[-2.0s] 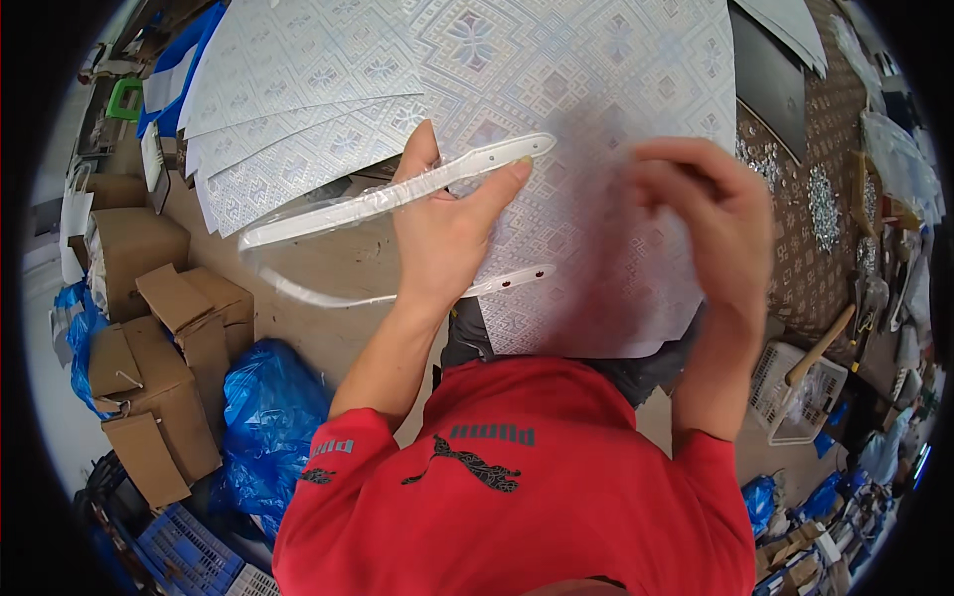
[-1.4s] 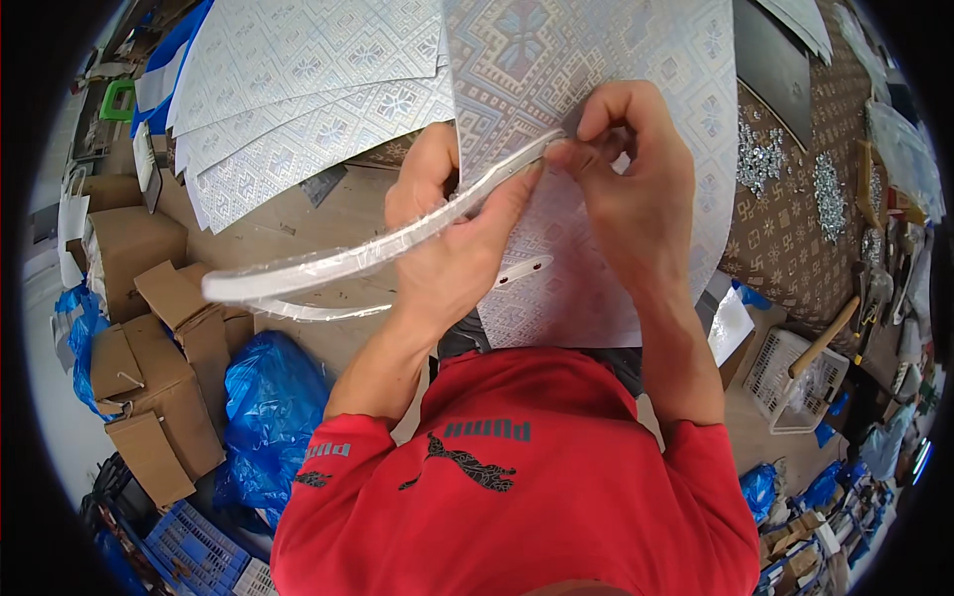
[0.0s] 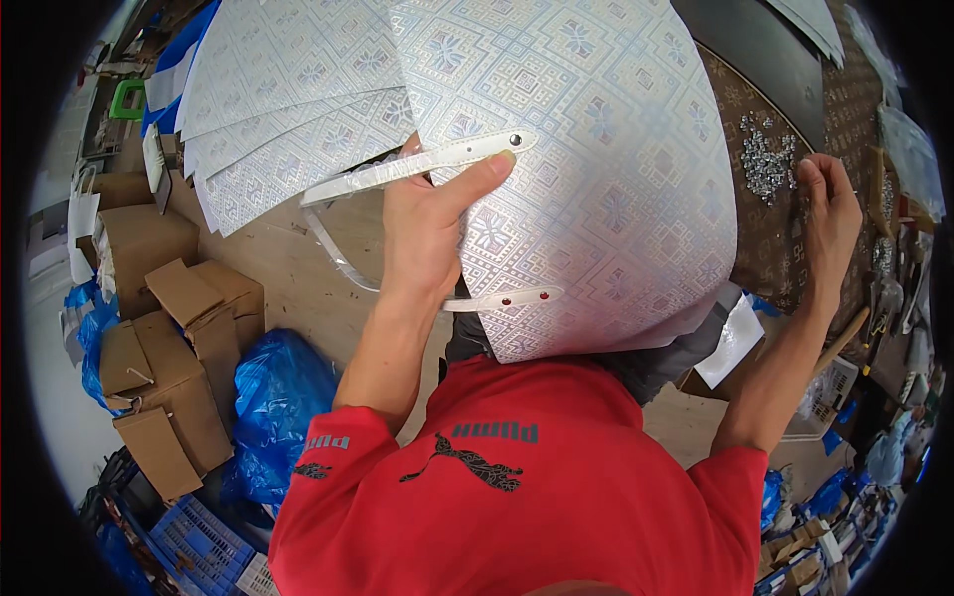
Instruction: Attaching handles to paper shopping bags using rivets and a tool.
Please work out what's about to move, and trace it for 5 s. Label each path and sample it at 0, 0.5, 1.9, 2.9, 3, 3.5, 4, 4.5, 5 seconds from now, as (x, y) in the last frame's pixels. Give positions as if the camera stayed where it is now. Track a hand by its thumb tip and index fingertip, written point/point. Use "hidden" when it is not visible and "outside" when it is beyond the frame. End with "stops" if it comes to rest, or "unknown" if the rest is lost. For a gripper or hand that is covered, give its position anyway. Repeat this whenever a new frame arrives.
white patterned bag panel with handle: (574, 171) (588, 146) outside outside stops
white patterned bag panel with handle: (298, 57) (298, 57) (298, 57) (324, 22) (302, 30) (467, 302) (515, 339) (568, 343) outside
left hand: (509, 159)/(490, 117) (529, 171)/(489, 157) unknown
right hand: (807, 163)/(809, 163) (568, 184)/(573, 161) unknown

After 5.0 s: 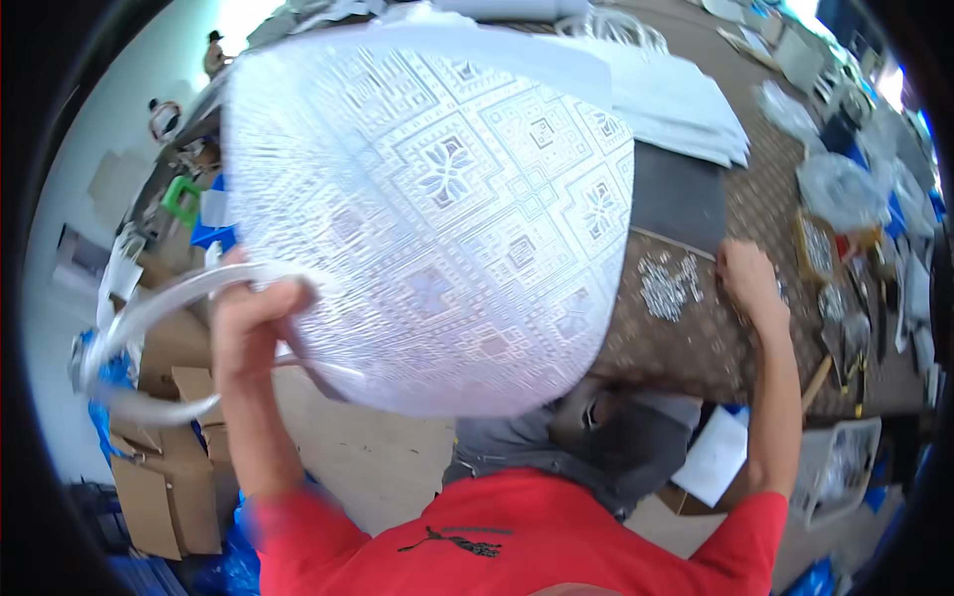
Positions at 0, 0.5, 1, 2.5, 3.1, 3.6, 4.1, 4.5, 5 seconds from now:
white patterned bag panel with handle: (432, 216) (516, 328) (534, 349) (493, 454) (520, 423) (538, 449) (532, 451) (531, 455) (465, 255)
left hand: (289, 286)/(298, 247) (452, 326)/(441, 309) (468, 334)/(448, 325) (414, 397)/(412, 365) (495, 407)/(508, 402) (512, 428)/(530, 423) (517, 419)/(525, 421) (524, 446)/(543, 447) (353, 312)/(346, 275)
right hand: (729, 261)/(727, 260) (697, 250)/(696, 250) (477, 326)/(472, 315) (690, 286)/(691, 279) (673, 295)/(675, 291) (686, 314)/(683, 312) (556, 417)/(559, 413) (544, 431)/(551, 416) (685, 282)/(690, 267)

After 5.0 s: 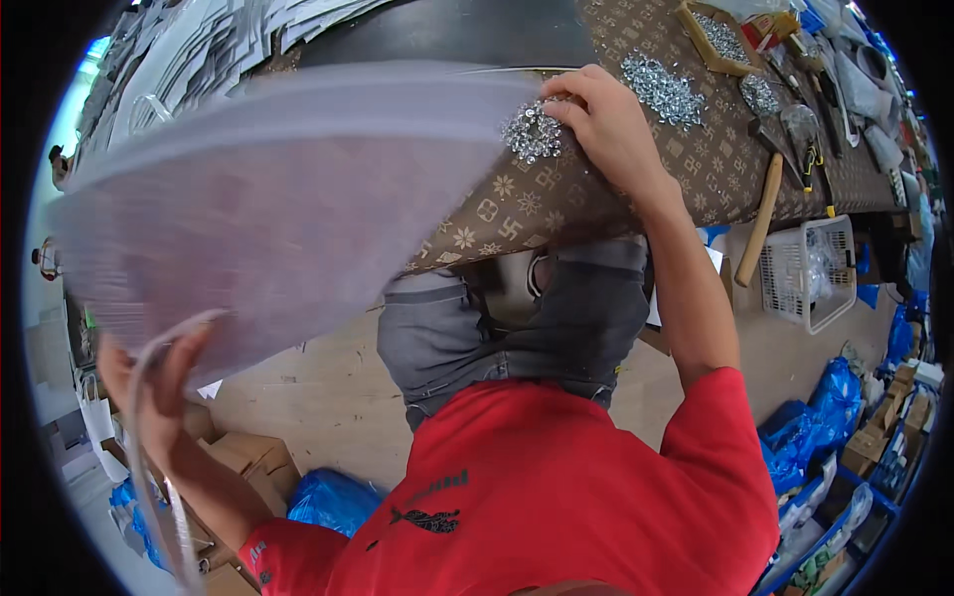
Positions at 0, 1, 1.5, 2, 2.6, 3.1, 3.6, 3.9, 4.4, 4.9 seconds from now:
white patterned bag panel with handle: (268, 209) (382, 239) (390, 235) (369, 252) (377, 235) (393, 239) (258, 278) (222, 307) (401, 467) (492, 379)
left hand: (194, 340)/(179, 304) (310, 286)/(280, 264) (318, 295)/(288, 278) (289, 306)/(267, 287) (275, 310)/(263, 305) (333, 357)/(346, 332) (235, 411)/(229, 396) (209, 466)/(184, 434) (265, 544)/(247, 510) (386, 367)/(379, 356)
right hand: (553, 108)/(554, 89) (546, 136)/(537, 132) (334, 272)/(325, 264) (382, 240)/(369, 214) (547, 90)/(548, 82) (540, 114)/(536, 99) (589, 95)/(593, 93) (555, 91)/(556, 79) (628, 35)/(632, 36) (443, 336)/(439, 327)

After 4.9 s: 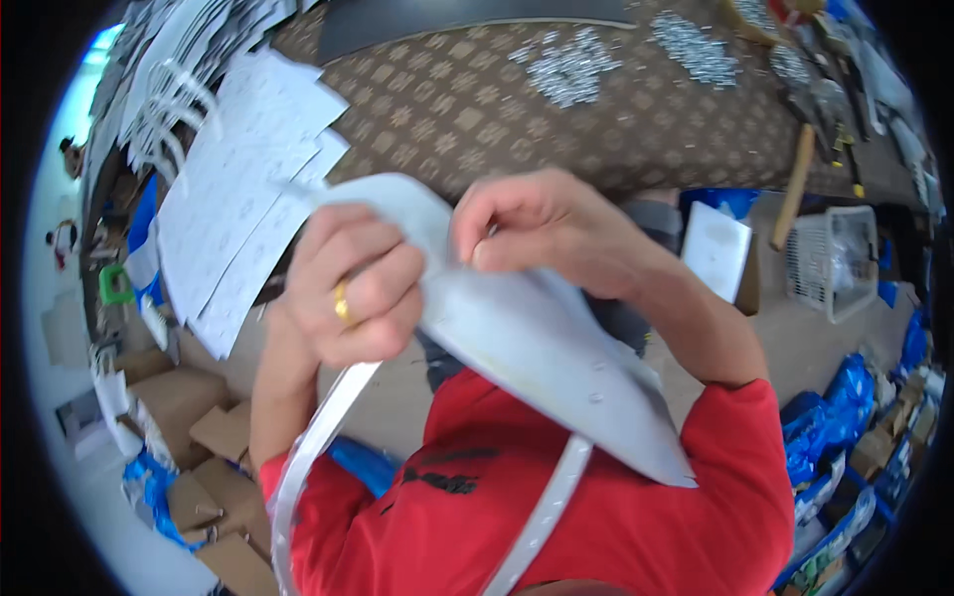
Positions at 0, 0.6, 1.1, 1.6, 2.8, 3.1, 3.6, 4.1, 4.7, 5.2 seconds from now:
white patterned bag panel with handle: (522, 328) (531, 332) (532, 312) (521, 295) (467, 308) (335, 117) (412, 157) (439, 178) (436, 181) (438, 150)
left hand: (410, 305)/(404, 288) (409, 298)/(398, 257) (413, 272)/(430, 232) (422, 230)/(436, 218) (283, 319)/(267, 301) (265, 274)/(251, 232) (356, 239)/(338, 211) (369, 239)/(345, 224) (372, 242)/(347, 224) (387, 245)/(374, 227)
right hand: (474, 269)/(470, 261) (452, 252)/(452, 245) (716, 78)/(714, 74) (702, 69)/(701, 66) (617, 66)/(617, 53) (633, 65)/(635, 60) (632, 18)/(630, 28) (390, 204)/(379, 198) (388, 202)/(385, 195) (639, 44)/(641, 42)

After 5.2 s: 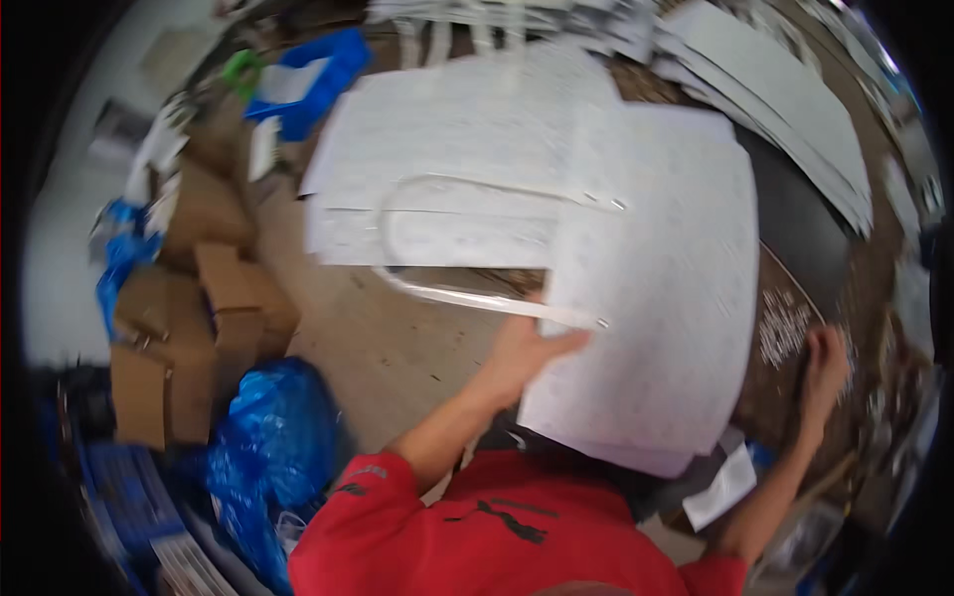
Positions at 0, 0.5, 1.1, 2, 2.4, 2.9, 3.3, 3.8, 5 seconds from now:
white patterned bag panel with handle: (648, 283) (647, 291) (660, 299) (651, 276) (666, 182) (807, 140) stops
white patterned bag panel with handle: (447, 134) (447, 134) (447, 134) (447, 134) (447, 134) (447, 134) (506, 130) (441, 458) (670, 447)
left hand: (584, 337)/(576, 307) (589, 338)/(579, 313) (593, 330)/(580, 316) (570, 323)/(574, 303) (532, 215)/(540, 199) (392, 92)/(398, 69) (375, 67)/(378, 45) (213, 204)/(200, 215) (678, 382)/(676, 389)
right hand: (817, 332)/(818, 330) (673, 330)/(678, 316) (595, 333)/(601, 318) (759, 245)/(769, 237) (834, 185)/(829, 163) (866, 282)/(867, 273) (796, 353)/(801, 343) (797, 355)/(802, 352) (853, 360)/(852, 360)

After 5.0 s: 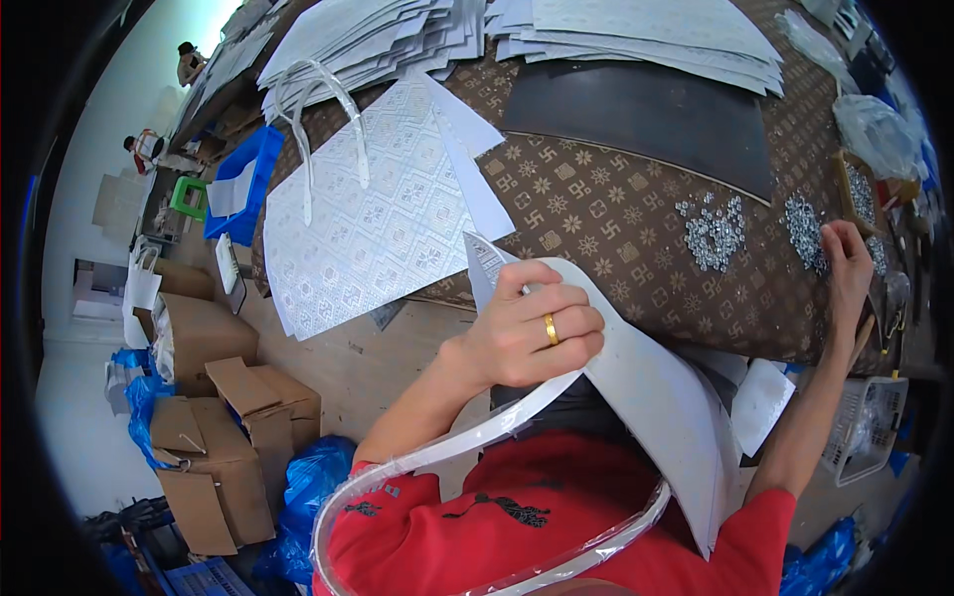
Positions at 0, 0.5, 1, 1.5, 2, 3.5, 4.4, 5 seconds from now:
white patterned bag panel with handle: (648, 395) (628, 414) (623, 440) (632, 405) (633, 417) (534, 264) (564, 280) (565, 295)
left hand: (591, 333)/(586, 341) (595, 345)/(595, 340) (601, 363)/(620, 342) (599, 337)/(618, 330) (607, 346)/(616, 349) (470, 305)/(450, 269) (494, 324)/(478, 306) (484, 324)/(480, 305)
right hand: (826, 228)/(826, 228) (636, 330)/(634, 328) (615, 339)/(618, 331) (823, 272)/(825, 267) (650, 348)/(652, 345) (728, 229)/(725, 231) (529, 295)/(539, 289) (732, 261)/(739, 242)

